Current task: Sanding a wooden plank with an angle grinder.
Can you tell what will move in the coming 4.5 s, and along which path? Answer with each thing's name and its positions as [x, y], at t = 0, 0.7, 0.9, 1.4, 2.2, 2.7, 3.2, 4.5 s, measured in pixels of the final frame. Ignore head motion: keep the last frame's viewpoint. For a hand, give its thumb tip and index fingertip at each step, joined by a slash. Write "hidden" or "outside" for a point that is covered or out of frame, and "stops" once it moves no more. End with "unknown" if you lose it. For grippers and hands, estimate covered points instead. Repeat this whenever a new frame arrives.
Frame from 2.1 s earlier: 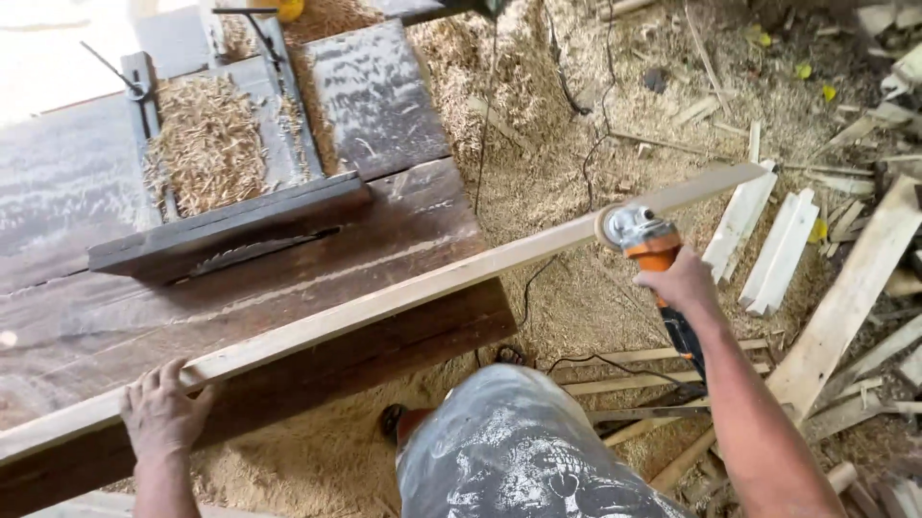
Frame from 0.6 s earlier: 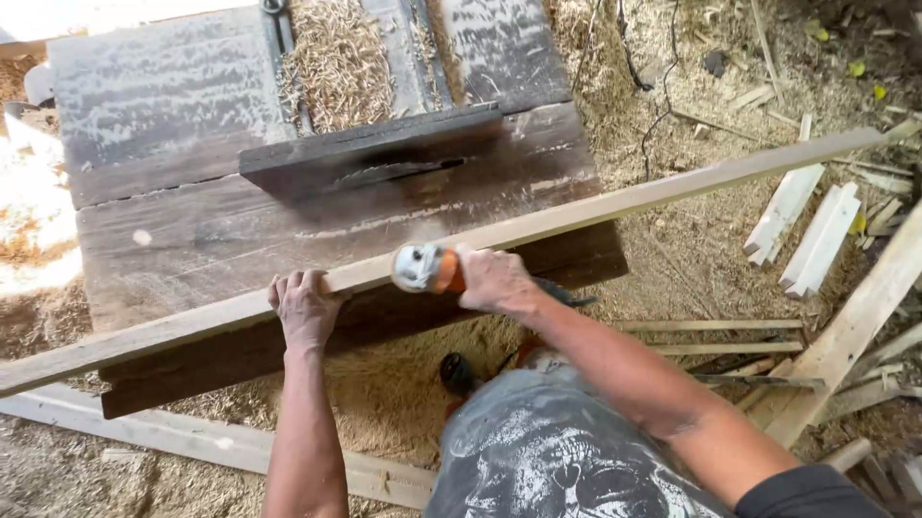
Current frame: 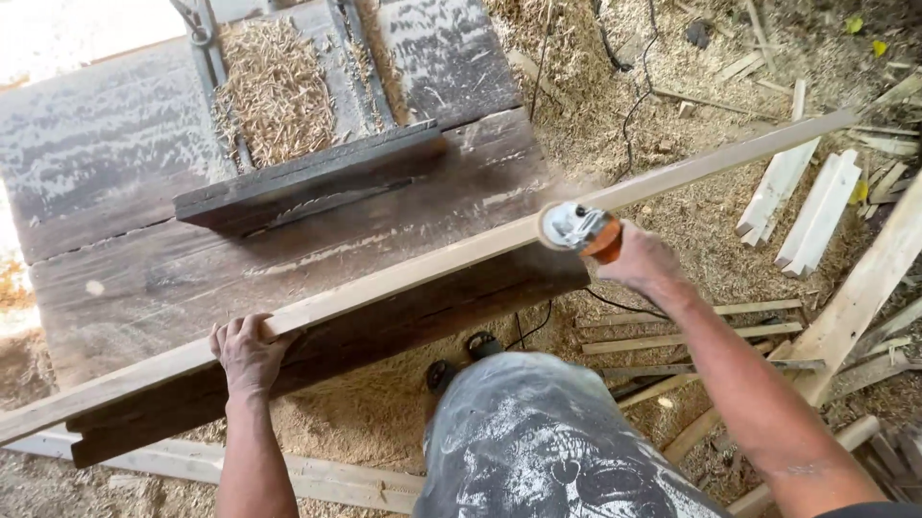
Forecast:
orange angle grinder: [605, 239] [723, 228] [640, 241] [439, 309] [186, 404] [99, 441] [329, 350] [386, 274]
long pale wooden plank: [382, 283] [355, 304] [342, 305] [292, 323] [226, 360] [228, 357] [297, 323] [218, 318]
left hand: [297, 337]/[268, 318] [234, 371]/[207, 347] [167, 396]/[144, 370] [67, 452]/[38, 433] [71, 449]/[31, 440] [52, 443]/outside [44, 435]/[14, 407] outside
right hand: [593, 270]/[609, 238] [692, 237]/[727, 229] [620, 255]/[648, 237] [425, 340]/[450, 297] [182, 436]/[194, 382] [112, 463]/[105, 416] [317, 387]/[349, 345] [366, 302]/[378, 254]

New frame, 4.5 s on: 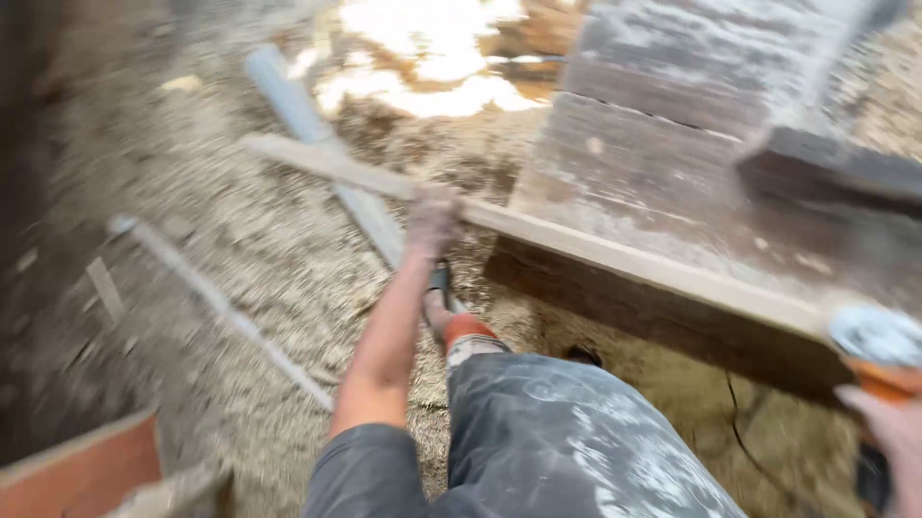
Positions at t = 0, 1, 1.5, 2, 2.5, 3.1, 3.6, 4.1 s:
orange angle grinder: [885, 386] [441, 249] [540, 311] [718, 402] [773, 455] [540, 299] [423, 227] [387, 197]
long pale wooden plank: [749, 299] [692, 312] [753, 358] [820, 382] [760, 377] [659, 301] [598, 260] [576, 245]
left hand: [454, 215]/[454, 214] [371, 201]/[373, 177] [373, 200]/[379, 179] [359, 209]/[362, 187] [312, 183]/[335, 168] [324, 159]/[334, 151] [315, 145]/[327, 136] [322, 130]/[337, 145]
right hand: [827, 383]/[883, 358] [424, 265]/[447, 240] [516, 325]/[549, 309] [675, 411]/[733, 404] [736, 443]/[808, 462] [508, 312]/[556, 308] [399, 241]/[434, 230] [367, 213]/[386, 201]

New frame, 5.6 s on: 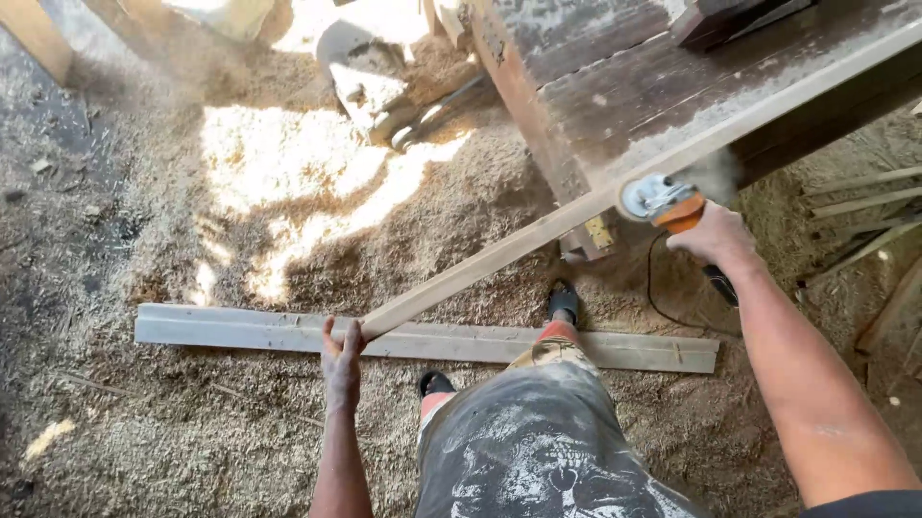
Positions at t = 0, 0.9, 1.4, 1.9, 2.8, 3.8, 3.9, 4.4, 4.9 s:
orange angle grinder: [683, 219] [737, 450] [733, 382] [686, 373] [689, 414] [703, 413] [711, 415] [697, 393] [694, 394]
long pale wooden plank: [717, 134] [733, 154] [689, 173] [707, 150] [757, 153] [721, 180] [679, 201] [642, 196] [655, 189]
left hand: [355, 322]/[331, 315] [411, 387]/[390, 370] [422, 384]/[400, 368] [429, 362]/[418, 341] [440, 378]/[439, 358] [441, 366]/[443, 350] [440, 370]/[443, 360] [433, 361]/[403, 319] [435, 364]/[421, 342]
right hand: [669, 244]/[685, 216] [753, 436]/[745, 434] [746, 369]/[744, 369] [696, 354]/[693, 353] [705, 396]/[703, 399] [707, 400]/[703, 402] [724, 398]/[712, 403] [709, 377]/[702, 381] [705, 379]/[699, 385]

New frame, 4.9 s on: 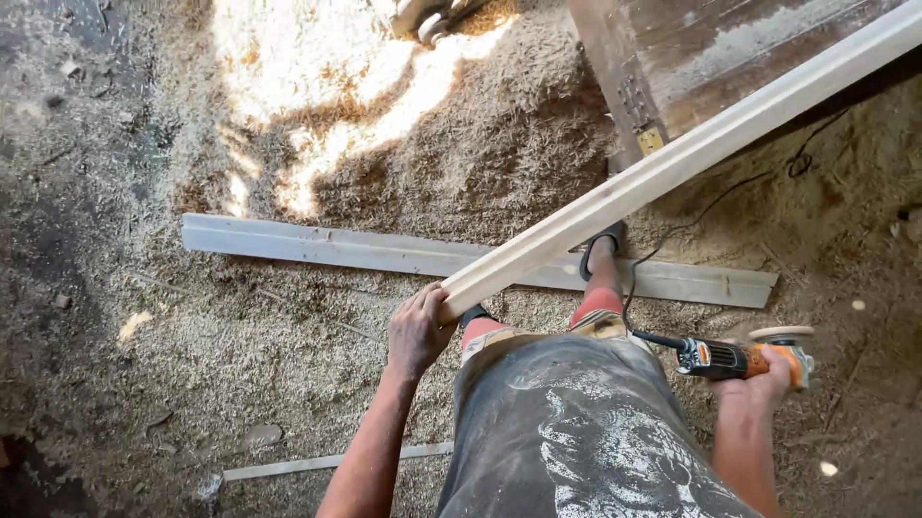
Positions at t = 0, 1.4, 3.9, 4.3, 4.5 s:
orange angle grinder: [746, 360] [753, 336] [789, 378] [781, 324] [773, 265]
long pale wooden plank: [749, 122] [715, 124] [845, 55] [765, 85] [851, 40]
left hand: [457, 317]/[443, 294] [443, 303]/[416, 284] [390, 192]/[409, 204] [411, 214]/[429, 220] [396, 258]/[414, 259]
right hand: [764, 347]/[755, 350] [763, 319]/[754, 315] [807, 363]/[801, 359] [763, 313]/[779, 307] [737, 257]/[760, 245]

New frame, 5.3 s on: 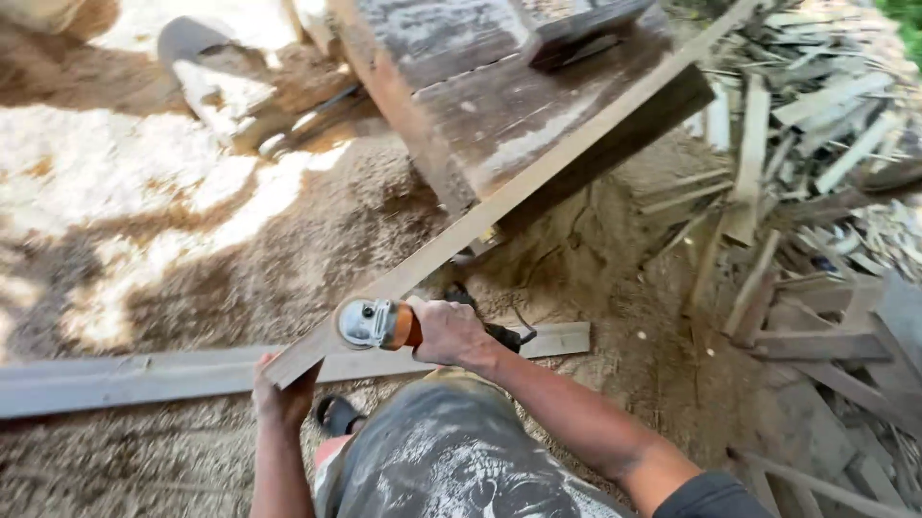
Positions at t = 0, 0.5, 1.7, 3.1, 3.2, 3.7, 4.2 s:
orange angle grinder: [411, 327] [426, 320] [593, 200] [359, 351] [347, 362] [363, 346] [495, 247]
long pale wooden plank: [576, 142] [548, 150] [579, 139] [509, 175] [507, 180] [495, 178] [587, 133]
left hand: [262, 360]/[283, 350] [271, 386]/[293, 377] [246, 406]/[272, 395] [260, 382]/[294, 370] [260, 383]/[298, 369] [256, 385]/[285, 376] [327, 350]/[303, 349]
right hand: [410, 347]/[406, 314] [427, 350]/[429, 306] [576, 216]/[598, 193] [371, 375]/[353, 340] [360, 382]/[338, 351] [369, 376]/[362, 337] [500, 276]/[494, 240]

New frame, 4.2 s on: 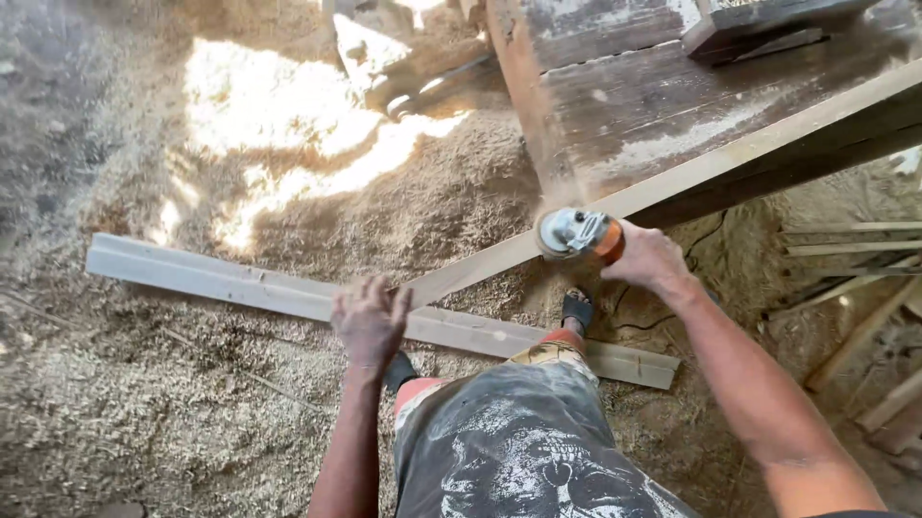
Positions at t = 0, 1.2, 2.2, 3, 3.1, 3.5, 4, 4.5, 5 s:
orange angle grinder: [605, 240] [836, 138] [740, 177] [658, 204] [705, 182] [808, 122] [867, 79] [822, 111] [751, 135]
long pale wooden plank: [771, 137] [741, 131] [741, 133] [738, 136] [748, 130] [742, 124] [699, 127] [709, 131] [721, 124]
left hand: [409, 291]/[388, 282] [514, 244]/[453, 249] [511, 245]/[452, 248] [511, 237]/[461, 241] [533, 232]/[476, 234] [651, 166]/[595, 161] [646, 153]/[598, 160] [658, 150]/[611, 162] [649, 146]/[601, 162]
right hand: [600, 272]/[607, 232] [819, 144]/[842, 132] [736, 199]/[741, 168] [668, 222]/[666, 204] [707, 200]/[704, 176] [813, 141]/[806, 114] [859, 98]/[868, 88] [825, 127]/[826, 105] [769, 147]/[749, 122]

